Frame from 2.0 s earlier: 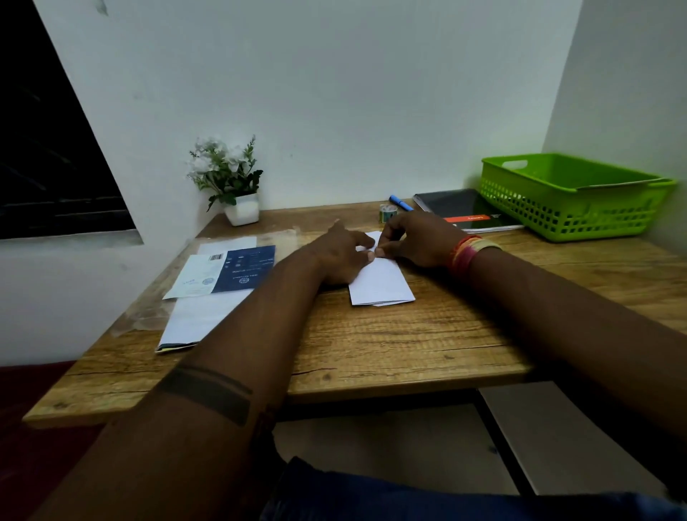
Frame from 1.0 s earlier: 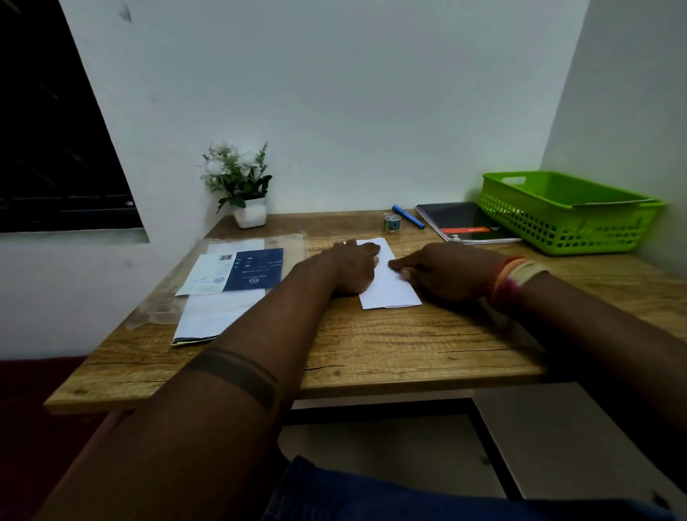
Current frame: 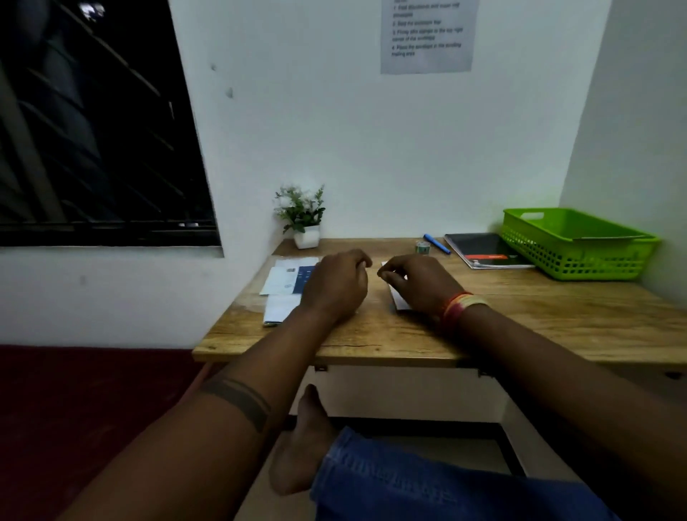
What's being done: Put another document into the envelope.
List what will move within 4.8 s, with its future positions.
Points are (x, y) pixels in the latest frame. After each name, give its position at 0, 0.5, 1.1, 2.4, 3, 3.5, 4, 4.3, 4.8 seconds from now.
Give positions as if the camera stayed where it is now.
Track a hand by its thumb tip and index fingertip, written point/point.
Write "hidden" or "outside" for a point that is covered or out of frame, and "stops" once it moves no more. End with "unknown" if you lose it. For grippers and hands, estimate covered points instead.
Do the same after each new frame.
folded white paper document: (397, 294) (397, 294) (397, 294) (397, 294) (419, 276) (408, 279) (428, 247) (425, 239) (440, 226)
white envelope: (282, 304) (282, 304) (300, 234) (331, 292) (338, 281) (338, 277) (332, 280) stops
left hand: (363, 260)/(371, 260) (254, 309)/(279, 289) (306, 234)/(279, 210) (400, 285)/(398, 273) (404, 269)/(407, 266) (423, 270)/(415, 271) (423, 276)/(412, 267) (424, 274)/(410, 268) (427, 282)/(417, 268)
right hand: (384, 271)/(379, 272) (295, 320)/(295, 308) (304, 206)/(288, 197) (414, 256)/(418, 267) (412, 257)/(410, 250) (422, 259)/(419, 247) (445, 238)/(442, 237) (425, 257)/(418, 256) (430, 254)/(425, 254)

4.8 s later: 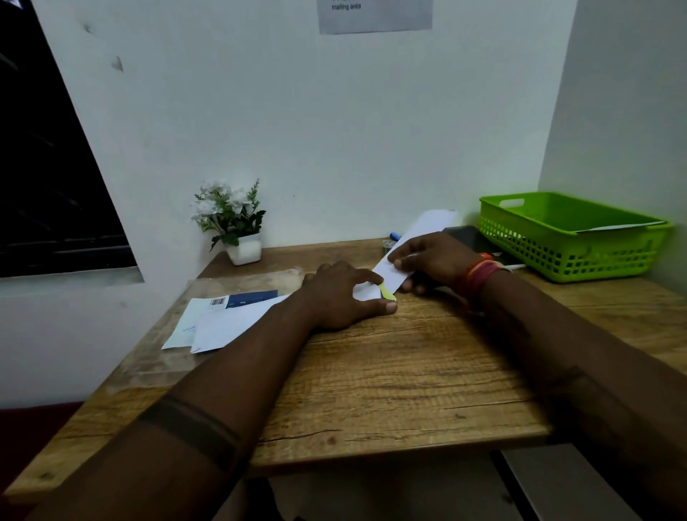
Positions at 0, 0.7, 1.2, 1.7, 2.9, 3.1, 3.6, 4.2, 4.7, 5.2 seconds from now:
folded white paper document: (413, 238) (419, 249) (401, 266) (407, 248) (403, 247) (394, 250) (387, 268) (387, 275) (383, 277) hidden
left hand: (399, 306)/(384, 284) (400, 304)/(377, 279) (396, 302)/(374, 278) (398, 303)/(374, 277) (399, 300)/(371, 274) (398, 297)/(370, 272) (398, 299)/(371, 273) (398, 301)/(369, 274) (398, 301)/(372, 265) (399, 301)/(374, 263)
right hand: (399, 264)/(393, 264) (413, 253)/(410, 260) (405, 262)/(401, 268) (405, 262)/(396, 265) (400, 244)/(396, 247) (390, 271)/(387, 263) (398, 261)/(386, 263) (403, 271)/(401, 259) (389, 274)/(388, 275) (384, 277)/(377, 274)

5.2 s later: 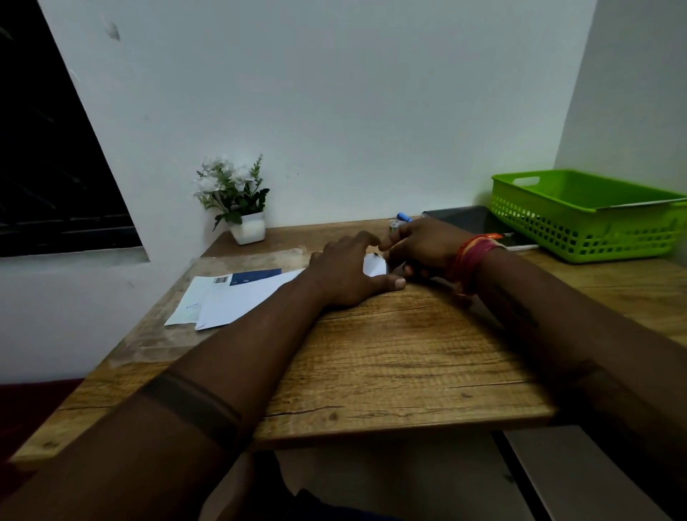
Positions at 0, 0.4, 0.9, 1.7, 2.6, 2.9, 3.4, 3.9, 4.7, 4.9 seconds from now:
white envelope: (279, 284) (280, 283) (291, 279) (292, 282) (299, 284) (299, 287) (313, 281) (455, 61) (479, 284) (469, 284)
left hand: (406, 280)/(380, 242) (408, 281)/(380, 235) (409, 259)/(384, 247) (383, 264)/(391, 259) (385, 254)/(374, 256) (380, 252)/(372, 254) (389, 227)/(382, 226) (422, 48)/(441, 81) (403, 291)/(399, 270) (414, 296)/(401, 273)
right hand: (391, 256)/(383, 253) (392, 247)/(386, 251) (393, 253)/(390, 239) (384, 262)/(393, 264) (393, 278)/(400, 275) (392, 280)/(397, 269) (409, 243)/(409, 244) (420, 186)/(473, 65) (402, 315)/(408, 284) (415, 301)/(409, 281)

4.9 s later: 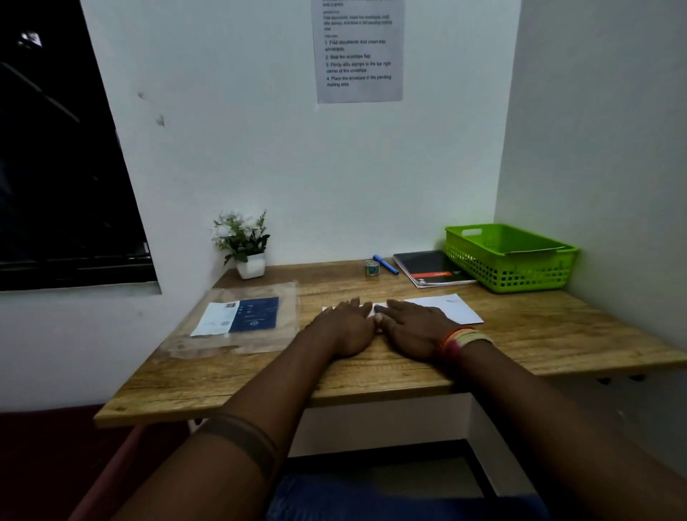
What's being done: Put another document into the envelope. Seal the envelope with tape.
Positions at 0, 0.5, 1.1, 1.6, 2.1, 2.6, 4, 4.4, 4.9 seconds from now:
white envelope: (413, 304) (398, 315) (382, 315) stops
left hand: (377, 314)/(370, 300) (375, 316)/(367, 300) (371, 298)/(367, 292) (360, 270)/(359, 267) (370, 270)/(366, 259) (375, 268)/(363, 258) (366, 278)/(361, 274) (363, 272)/(359, 264) (362, 268)/(362, 257)
right hand: (376, 316)/(374, 304) (421, 305)/(440, 294) (422, 285)/(421, 277) (378, 274)/(377, 264) (377, 263)/(371, 260) (376, 263)/(373, 260) (380, 263)/(381, 262) stops

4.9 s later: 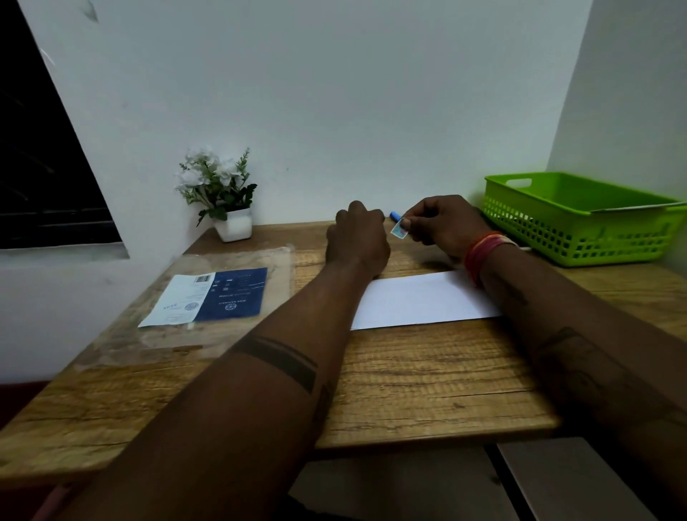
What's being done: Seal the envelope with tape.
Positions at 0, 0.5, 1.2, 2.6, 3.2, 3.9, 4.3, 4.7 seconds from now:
white envelope: (413, 300) (413, 300) (460, 304) stops
single blue-green postage stamp: (400, 230) (456, 241) (502, 279) (498, 280) (496, 281) (494, 280) stops
left hand: (379, 230)/(379, 214) (470, 266)/(464, 275) (465, 280)/(474, 274) stops
right hand: (405, 221)/(406, 224) (462, 236)/(464, 237) (501, 272)/(500, 274) (497, 280)/(509, 274) (489, 276)/(506, 279) (483, 273)/(508, 285) (480, 266)/(506, 271) (476, 268)/(504, 274)

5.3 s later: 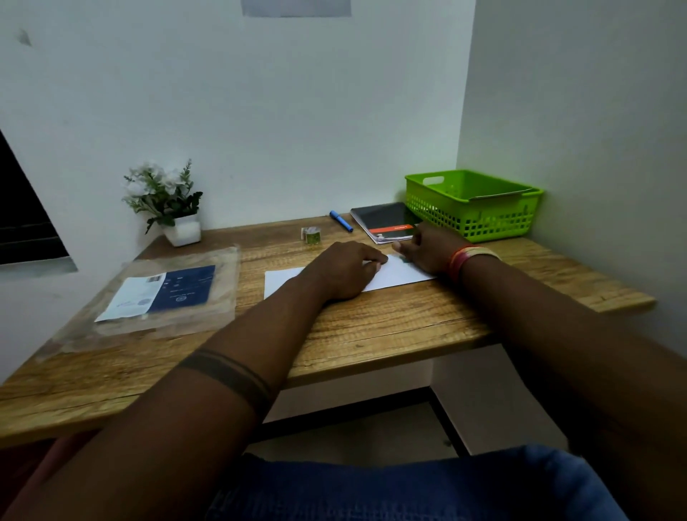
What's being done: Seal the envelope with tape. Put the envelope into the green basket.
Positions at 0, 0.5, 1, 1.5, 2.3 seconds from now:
white envelope: (377, 278) (378, 276) (387, 265) (393, 252) (483, 193)
single blue-green postage stamp: (405, 258) (413, 251) (422, 243) (446, 253) hidden
left hand: (377, 261)/(386, 256) (376, 262)/(385, 256) (382, 260)/(387, 252) (392, 269)/(390, 260) (452, 242)/(447, 234)
right hand: (392, 248)/(415, 247) (400, 252)/(406, 250) (421, 234)/(427, 225) (448, 250)/(438, 245) (504, 197)/(514, 190)

